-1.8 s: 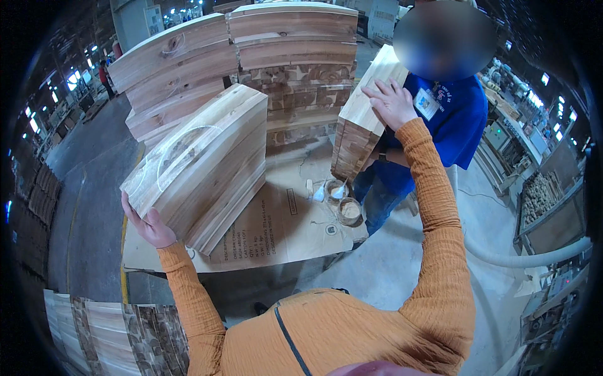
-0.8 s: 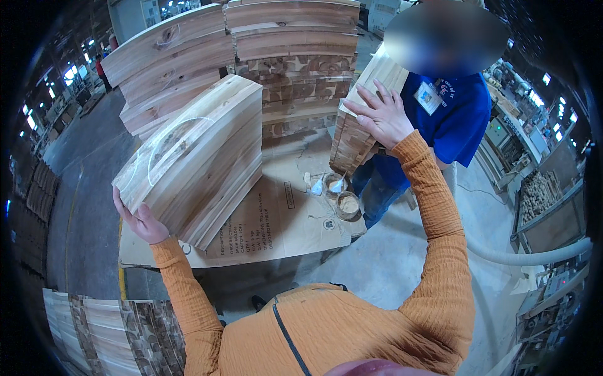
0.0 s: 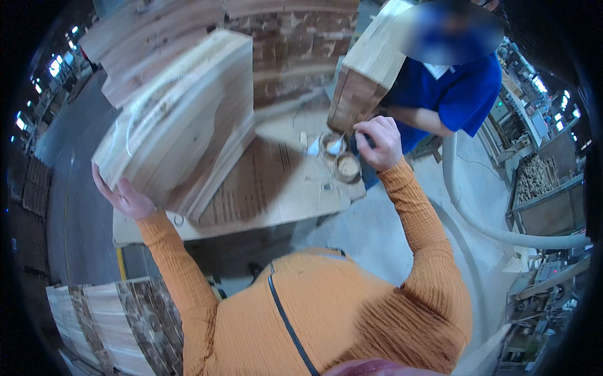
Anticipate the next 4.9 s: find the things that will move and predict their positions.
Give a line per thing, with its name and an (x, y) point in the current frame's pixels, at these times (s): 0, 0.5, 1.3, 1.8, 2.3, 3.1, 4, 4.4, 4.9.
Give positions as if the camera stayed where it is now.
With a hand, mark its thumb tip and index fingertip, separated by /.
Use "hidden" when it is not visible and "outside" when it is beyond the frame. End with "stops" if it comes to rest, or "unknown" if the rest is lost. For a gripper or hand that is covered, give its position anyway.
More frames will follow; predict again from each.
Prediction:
white glue bottle with thin nozzle: (314, 148) (314, 148) (314, 148) (310, 143) (306, 139) (417, 58) (397, 48) stops
right hand: (361, 135)/(360, 127) (341, 147)/(348, 148) (324, 141)/(328, 140) (310, 140)/(315, 134) (304, 144)/(305, 140) (418, 54)/(413, 58) (397, 41)/(396, 49) stops

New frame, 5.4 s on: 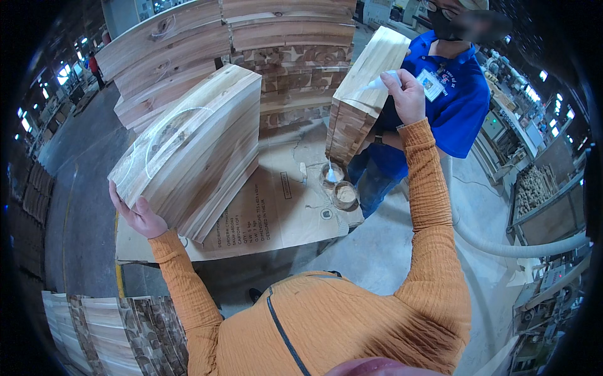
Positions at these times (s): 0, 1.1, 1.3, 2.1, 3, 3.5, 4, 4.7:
white glue bottle with thin nozzle: (383, 82) (387, 77) (387, 75) (389, 70) (390, 70) (402, 66) (322, 53) (161, 103)
right hand: (382, 75)/(384, 79) (386, 71)/(387, 75) (387, 69)/(387, 73) (390, 63)/(390, 67) (393, 61)/(394, 66) (403, 59)/(400, 64) (331, 47)/(325, 50) (160, 92)/(164, 97)

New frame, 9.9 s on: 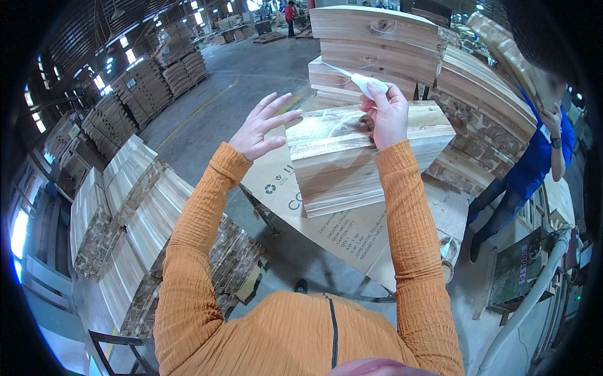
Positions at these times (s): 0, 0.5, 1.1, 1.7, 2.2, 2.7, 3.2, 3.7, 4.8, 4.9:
white glue bottle with thin nozzle: (368, 86) (370, 86) (368, 89) (337, 102) (335, 102) (334, 103) (335, 103) (338, 102) (349, 100) (349, 100)
right hand: (372, 82)/(370, 86) (372, 82)/(371, 85) (371, 83)/(369, 87) (340, 99)/(341, 101) (337, 100)/(338, 101) (336, 103)/(335, 101) (338, 100)/(338, 102) (340, 97)/(341, 101) (349, 94)/(350, 99) (351, 94)/(351, 99)

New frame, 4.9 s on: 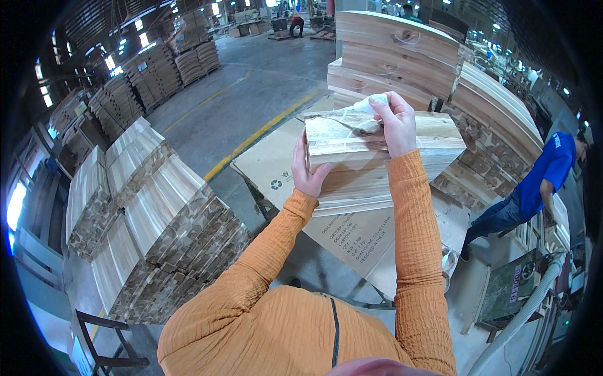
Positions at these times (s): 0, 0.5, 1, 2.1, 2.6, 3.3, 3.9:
white glue bottle with thin nozzle: (370, 104) (373, 104) (372, 103) (380, 105) stops
right hand: (373, 98)/(372, 104) (376, 97)/(376, 105) (375, 96)/(376, 104) (383, 96)/(382, 105) stops

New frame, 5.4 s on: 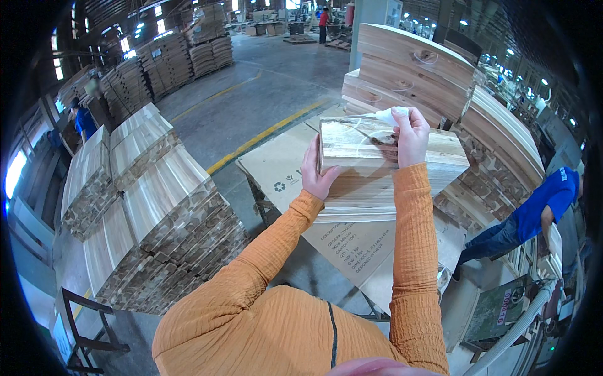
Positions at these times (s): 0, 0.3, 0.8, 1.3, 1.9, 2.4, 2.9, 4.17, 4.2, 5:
white glue bottle with thin nozzle: (391, 116) (382, 114) (374, 118) (405, 93) (431, 239) (405, 256) (408, 263) (398, 263) stops
left hand: (340, 167)/(319, 136) (341, 167)/(319, 136) (341, 169)/(319, 137) (338, 156)/(319, 129) (327, 153)/(307, 129) (320, 152)/(304, 132) (323, 153)/(316, 134) (337, 169)/(314, 137) (339, 170)/(315, 138) (350, 172)/(321, 136)
right hand: (395, 108)/(393, 115) (386, 109)/(384, 113) (376, 113)/(376, 119) (409, 91)/(406, 91) (426, 242)/(426, 241) (396, 258)/(398, 260) (398, 267)/(403, 266) (450, 208)/(453, 210) (446, 198)/(449, 199) (350, 119)/(354, 118)

